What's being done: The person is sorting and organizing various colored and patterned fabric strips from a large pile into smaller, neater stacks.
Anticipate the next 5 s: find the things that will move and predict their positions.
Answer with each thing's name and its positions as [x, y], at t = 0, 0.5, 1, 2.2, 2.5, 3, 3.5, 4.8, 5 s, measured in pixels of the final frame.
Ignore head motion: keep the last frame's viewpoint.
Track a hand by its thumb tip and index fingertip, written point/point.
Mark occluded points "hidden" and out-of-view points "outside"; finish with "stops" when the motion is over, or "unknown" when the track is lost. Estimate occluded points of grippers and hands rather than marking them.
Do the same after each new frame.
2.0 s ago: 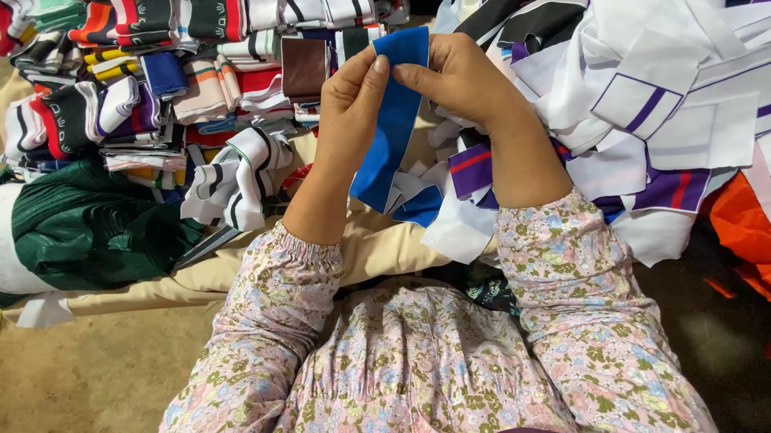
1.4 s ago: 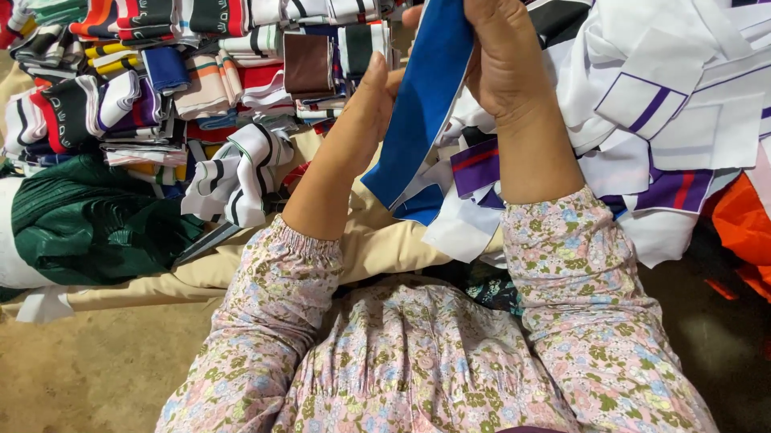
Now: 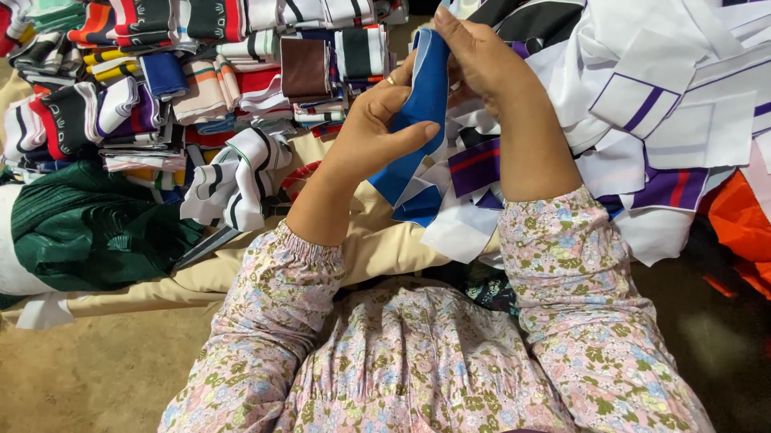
blue fabric strip: [419, 111] [415, 107] [412, 103] [418, 87] [437, 77] [404, 126] [408, 104] [400, 109] [415, 82]
left hand: [435, 128]/[413, 133] [392, 70]/[373, 117] [409, 83]/[392, 37] [421, 99]/[423, 109] [411, 116]/[418, 120] [382, 70]/[400, 66] [404, 83]/[413, 67] [395, 77]/[400, 67] [375, 59]/[386, 92]
right hand: [444, 14]/[429, 32] [429, 37]/[422, 9] [422, 38]/[419, 10] outside outside [417, 31]/[439, 89] [428, 18]/[418, 19] [404, 95]/[408, 108] [427, 34]/[431, 51]

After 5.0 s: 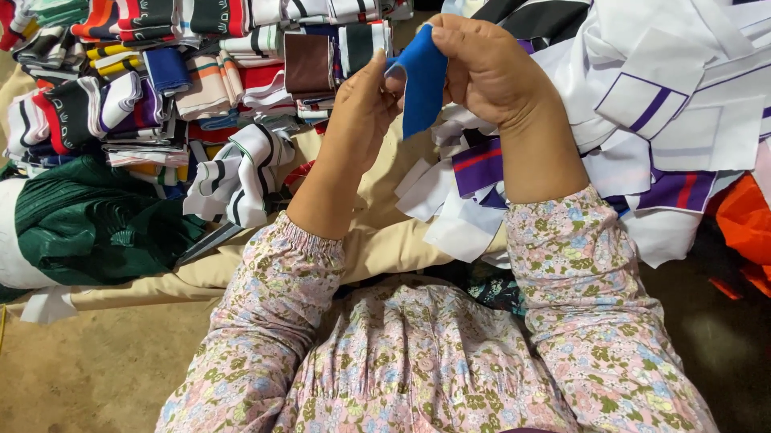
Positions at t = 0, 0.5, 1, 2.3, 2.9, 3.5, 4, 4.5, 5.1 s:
blue fabric strip: [420, 78] [423, 65] [419, 82] [404, 67] [401, 67] [399, 59] [408, 48] [429, 65] [441, 114]
left hand: [380, 54]/[391, 88] [391, 71]/[401, 70] [412, 80]/[421, 76] [375, 52]/[398, 54] [392, 69]/[399, 61] [378, 56]/[401, 65] [401, 66]/[419, 57] [422, 84]/[417, 32] [438, 157]/[458, 163]
right hand: [434, 29]/[437, 47] [437, 49]/[411, 7] [427, 66]/[403, 5] [418, 56]/[413, 62] [428, 63]/[402, 59] [407, 91]/[383, 31] [428, 56]/[397, 20] [434, 29]/[422, 33] outside

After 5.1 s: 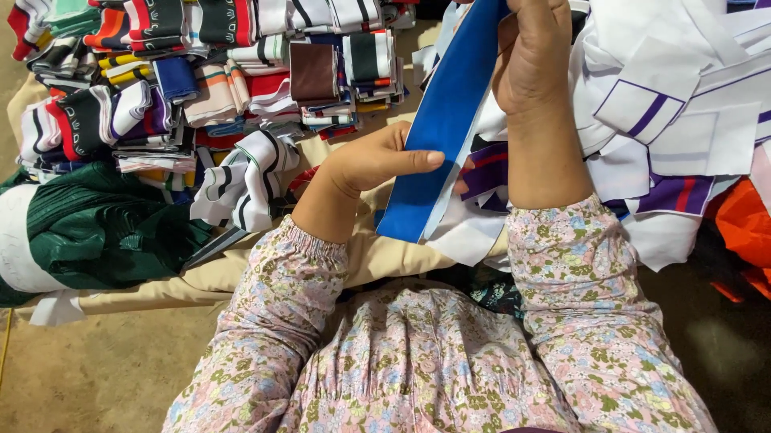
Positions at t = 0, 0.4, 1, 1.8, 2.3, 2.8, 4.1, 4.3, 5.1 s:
blue fabric strip: [443, 120] [438, 108] [429, 105] [426, 118] [421, 125] [421, 123] [414, 128] [416, 127] [407, 133]
left hand: [441, 162]/[460, 168] [439, 107]/[457, 104] [435, 103]/[440, 109] [425, 92]/[437, 79] [409, 80]/[421, 60] [410, 79]/[419, 55] [391, 68]/[402, 44] [402, 74]/[407, 43] [398, 67]/[428, 91]
right hand: outside [467, 17]/[440, 17] [457, 12]/outside [423, 41]/[416, 12] [416, 50]/[413, 6] [420, 42]/[419, 38] [404, 78]/[399, 67] [413, 59]/[403, 49] [411, 66]/[404, 52]

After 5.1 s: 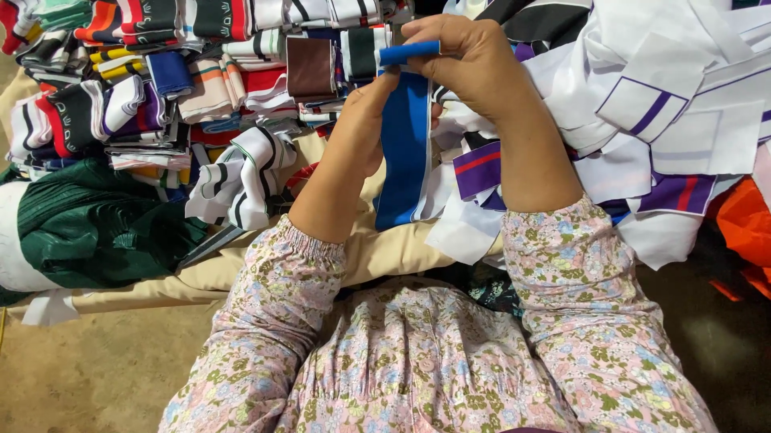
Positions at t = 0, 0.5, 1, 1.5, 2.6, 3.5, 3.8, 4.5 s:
blue fabric strip: [406, 130] [405, 131] [408, 127] [421, 104] [398, 122] [417, 92] [422, 92] [409, 106]
left hand: [397, 62]/[427, 88] [381, 59]/[399, 66] [397, 64]/[410, 36] [401, 68]/[440, 69] [360, 48]/[400, 71] [403, 69]/[428, 69] [420, 82]/[439, 88] [378, 70]/[377, 88]
right hand: [410, 62]/[403, 47] [416, 75]/[388, 58] [405, 65]/[402, 72] [438, 16]/outside [413, 82]/[388, 57] [431, 20]/[422, 4] [425, 22]/[419, 13] [428, 80]/[392, 58]

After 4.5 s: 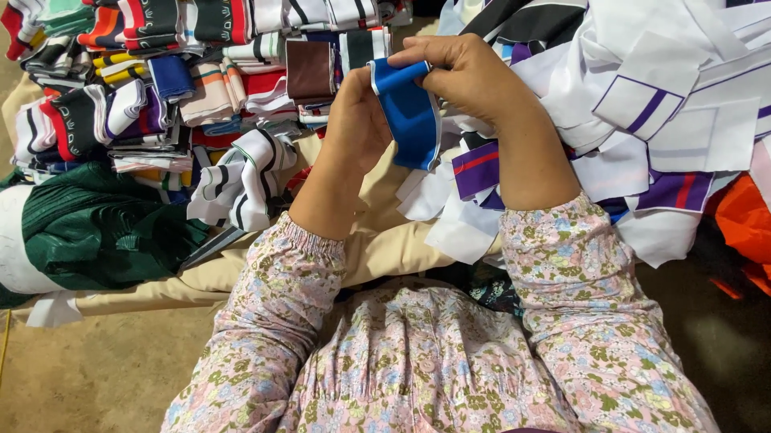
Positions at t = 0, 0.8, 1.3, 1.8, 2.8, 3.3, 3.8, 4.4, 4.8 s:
blue fabric strip: [407, 108] [421, 81] [422, 85] [419, 87] [410, 88] [414, 76] [397, 79] [415, 97] [414, 94]
left hand: [377, 72]/[375, 91] [403, 72]/[420, 61] [422, 94]/[420, 110] [415, 81]/[425, 89] [393, 74]/[402, 66] [407, 76]/[413, 58] [379, 71]/[418, 74] [419, 98]/[395, 51] [403, 88]/[367, 33]
right hand: [425, 82]/[390, 60] [420, 37]/[417, 44] [420, 35]/[418, 39] [415, 39]/[411, 44] [441, 63]/[407, 40] [418, 48]/[416, 45] [414, 79]/[398, 59] [413, 89]/[400, 67] [421, 90]/[422, 90]

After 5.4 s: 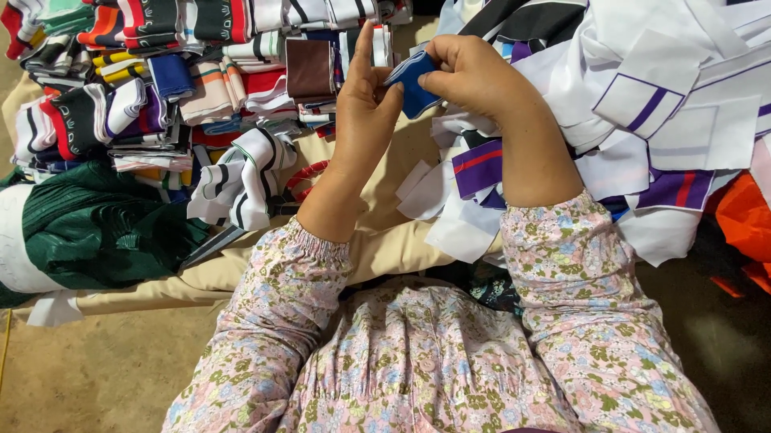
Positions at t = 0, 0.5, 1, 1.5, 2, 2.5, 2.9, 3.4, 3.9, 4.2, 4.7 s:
blue fabric strip: [413, 83] [282, 60] [257, 74] [265, 80] stops
plain white fabric strip: [425, 189] [425, 189] [425, 189] [425, 189] [425, 189] [425, 189] [425, 187] [422, 167] [449, 105] [429, 90] [401, 82]
left hand: [398, 87]/[363, 24] [263, 53]/outside [235, 64]/[175, 8] [235, 56]/[237, 36] [276, 55]/[280, 39] [414, 78]/[430, 72] [406, 75]/[427, 76] [394, 60]/[422, 61] [459, 132]/[467, 134] [414, 86]/[425, 83] [341, 46]/[388, 32]
right hand: [422, 80]/[422, 79] [417, 63]/[413, 50] [415, 64]/[411, 52] [415, 65]/[411, 58] [431, 67]/[430, 76] [453, 140]/[439, 153] [427, 149]/[431, 155] [418, 119]/[407, 127] [437, 13]/[435, 24] [456, 6]/outside [415, 101]/[409, 106]

